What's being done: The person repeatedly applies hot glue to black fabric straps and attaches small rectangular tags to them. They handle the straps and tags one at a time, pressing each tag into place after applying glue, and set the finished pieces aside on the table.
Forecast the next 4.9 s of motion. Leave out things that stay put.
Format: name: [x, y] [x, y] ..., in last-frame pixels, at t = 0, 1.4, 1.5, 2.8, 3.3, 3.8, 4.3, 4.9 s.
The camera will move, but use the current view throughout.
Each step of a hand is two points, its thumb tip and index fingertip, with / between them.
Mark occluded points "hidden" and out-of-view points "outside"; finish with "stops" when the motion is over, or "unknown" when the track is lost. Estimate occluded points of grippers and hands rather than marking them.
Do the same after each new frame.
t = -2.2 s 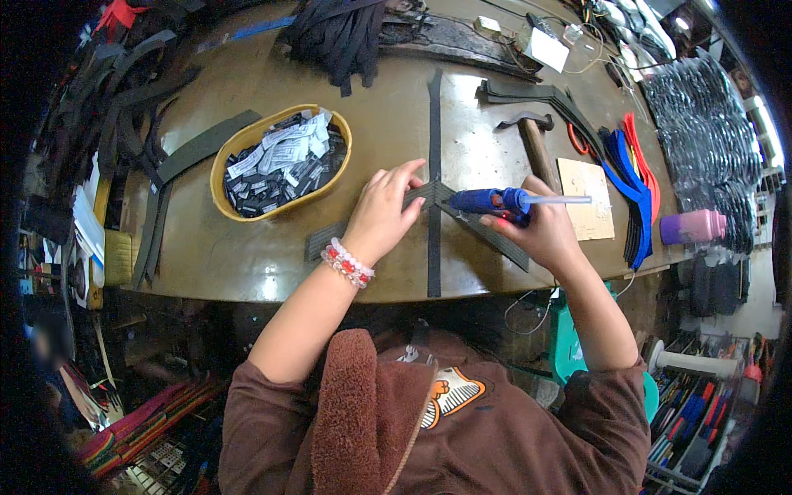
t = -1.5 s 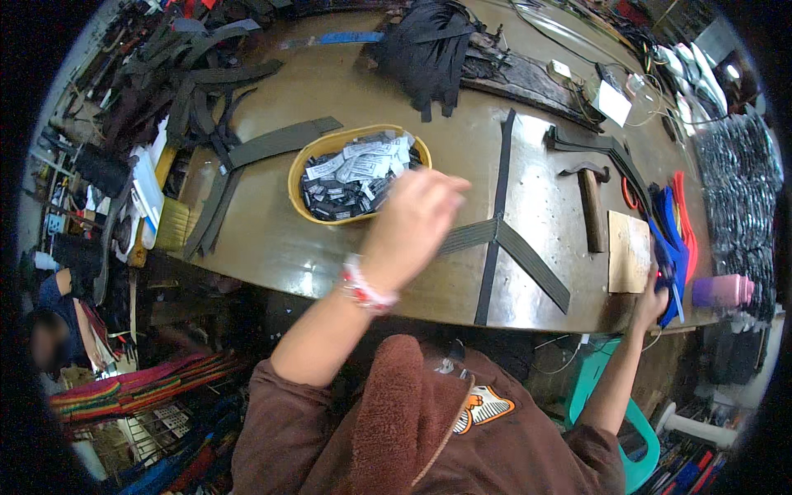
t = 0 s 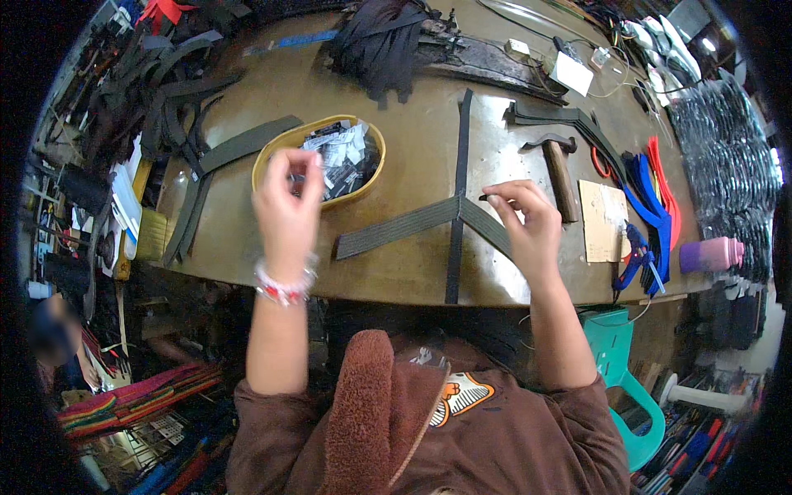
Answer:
wooden-handled hammer: [557, 171] [557, 171] [557, 171] [555, 227] [537, 246] [570, 205] [574, 218] [574, 218]
olive V-shaped strap with attached black strip: [458, 207] [458, 208] [458, 208] [483, 244] [477, 263] [467, 235] [488, 233] [478, 213]
small black tag: [485, 197] [461, 211] [461, 211] [491, 244] hidden hidden hidden hidden
left hand: [329, 159]/[323, 151] [460, 189]/[444, 183] [460, 189]/[444, 183] [487, 320]/[503, 266] [480, 312]/[488, 272] [418, 222]/[433, 237] [467, 286]/[475, 251] [451, 211]/[458, 189]
right hand: [489, 205]/[487, 192] [474, 242]/[467, 222] [474, 241]/[468, 222] [547, 234]/[558, 191] [540, 263]/[542, 241] [568, 227]/[579, 201] [475, 165]/[485, 160] [485, 245]/[479, 234]

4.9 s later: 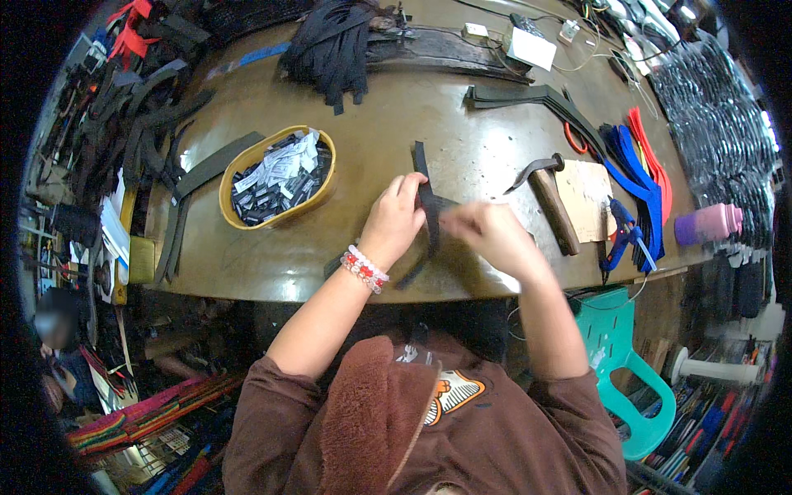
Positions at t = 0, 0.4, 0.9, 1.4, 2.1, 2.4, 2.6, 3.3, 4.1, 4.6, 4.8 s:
blue hot glue gun: [624, 228] [624, 228] [624, 228] [624, 228] [624, 228] [624, 228] [624, 228] [517, 210] [627, 225] [622, 233] [622, 233]
small white printed tag: hidden hidden hidden hidden [455, 251] [450, 249] [452, 245] [407, 194] [413, 217] [484, 250] [433, 249]
left hand: [418, 206]/[421, 183] [409, 231]/[421, 225] [291, 178]/[297, 159] [316, 180]/[305, 161] [442, 246]/[441, 228] [438, 247]/[439, 234] [434, 246]/[437, 236] [389, 196]/[395, 193] [398, 209]/[404, 207] [471, 250]/[473, 246] [427, 247]/[419, 245]
right hand: [451, 238]/[444, 227] [444, 219]/[438, 201] [453, 213]/[443, 194] [387, 218]/[387, 183] [461, 255]/[455, 242] [454, 256]/[452, 244] [478, 257]/[477, 248] [512, 228]/[530, 214] [615, 220]/[619, 222] [478, 263]/[478, 253] [437, 258]/[445, 254]

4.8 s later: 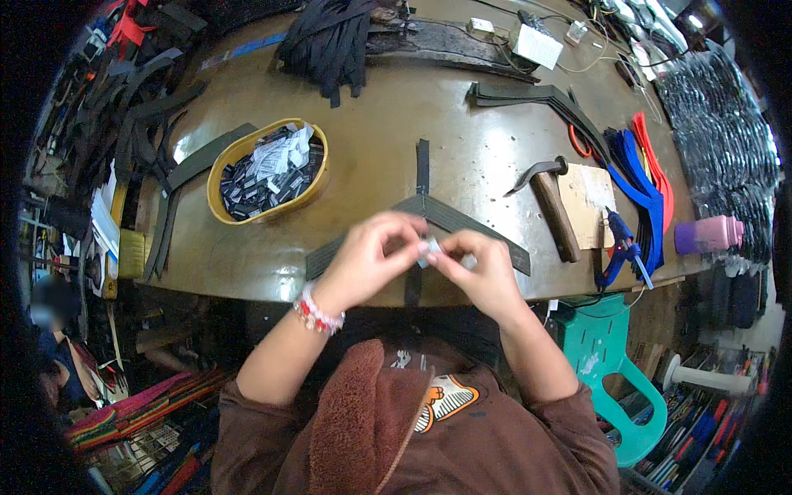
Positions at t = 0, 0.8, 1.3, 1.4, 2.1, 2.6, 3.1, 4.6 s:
wooden-handled hammer: [552, 208] [552, 208] [552, 208] [552, 208] [484, 256] [489, 194] [534, 167] [531, 180]
olive V-shaped strap with attached black strip: [422, 203] [424, 207] [428, 207] [428, 208] [420, 243] [423, 258] [152, 157] hidden
small white printed tag: [428, 251] [418, 207] [418, 206] [418, 207] [411, 241] [414, 253] [159, 152] hidden
left hand: [421, 250]/[414, 246] [398, 227]/[414, 211] [402, 237]/[417, 218] [403, 237]/[417, 219] [388, 249]/[385, 237] [437, 313]/[442, 284] [148, 185]/[154, 178] [407, 196]/[425, 204]
right hand: [431, 261]/[440, 256] [445, 243]/[426, 226] [438, 194]/[440, 185] [436, 192]/[443, 182] [481, 270]/[481, 232] [495, 218]/[497, 189] [540, 187]/[547, 165] [514, 173]/[513, 157]

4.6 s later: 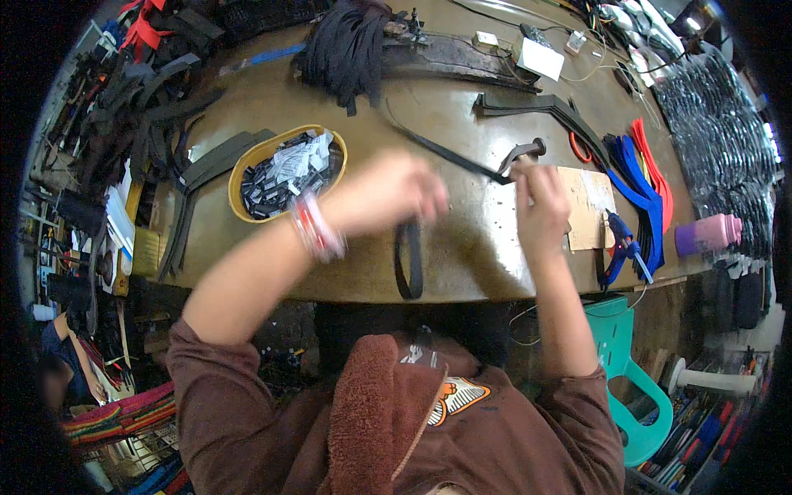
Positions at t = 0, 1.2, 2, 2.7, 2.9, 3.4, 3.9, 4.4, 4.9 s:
blue hot glue gun: [621, 241] [621, 241] [476, 207] [622, 244] [629, 243] [629, 243] [629, 243] [629, 243] [644, 203]
narrow black fabric strap: [455, 157] [425, 194] stops
narrow black fabric strap: [412, 254] [372, 145] stops
olive V-shaped strap: hidden hidden hidden hidden hidden [551, 88] [432, 194] [430, 204] [429, 204]
left hand: [421, 198]/[438, 206] [427, 241]/[424, 186] [433, 245]/[423, 171] [418, 231]/[404, 164] [390, 220]/[383, 171] [373, 226]/[363, 182] [412, 200]/[398, 202] [415, 220]/[431, 200] [409, 214]/[426, 192]
right hand: [519, 177]/[518, 162] [449, 308]/[459, 298] [473, 234]/[491, 215] [609, 250]/[624, 254] [580, 243]/[591, 244] [560, 99]/[567, 96] [449, 204]/[453, 194] [496, 224]/[501, 211] [627, 216]/[639, 214]

